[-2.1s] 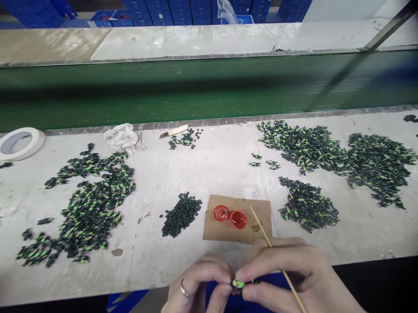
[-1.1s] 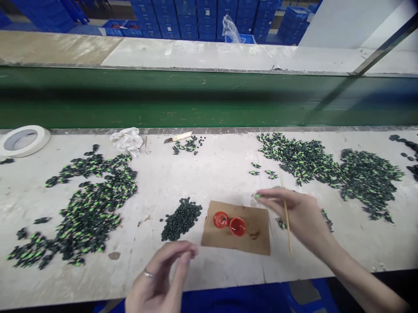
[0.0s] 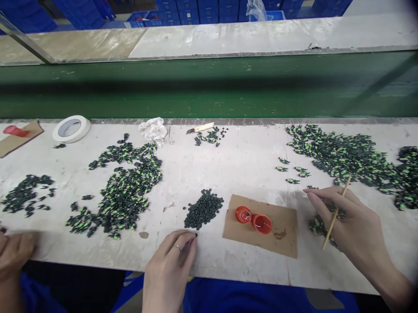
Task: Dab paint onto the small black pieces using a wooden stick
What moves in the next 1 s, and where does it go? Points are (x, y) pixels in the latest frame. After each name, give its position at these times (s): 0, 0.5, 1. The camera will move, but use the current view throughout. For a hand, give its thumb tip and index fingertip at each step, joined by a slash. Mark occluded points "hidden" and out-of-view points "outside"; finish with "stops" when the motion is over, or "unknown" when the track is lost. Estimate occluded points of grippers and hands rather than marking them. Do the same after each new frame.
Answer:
thin wooden stick: (336, 213) (339, 222) hidden
left hand: (191, 242)/(194, 239) (185, 232)/(194, 244) (187, 232)/(194, 240)
right hand: (311, 197)/(308, 196) (313, 203)/(307, 204) (329, 206)/(302, 203)

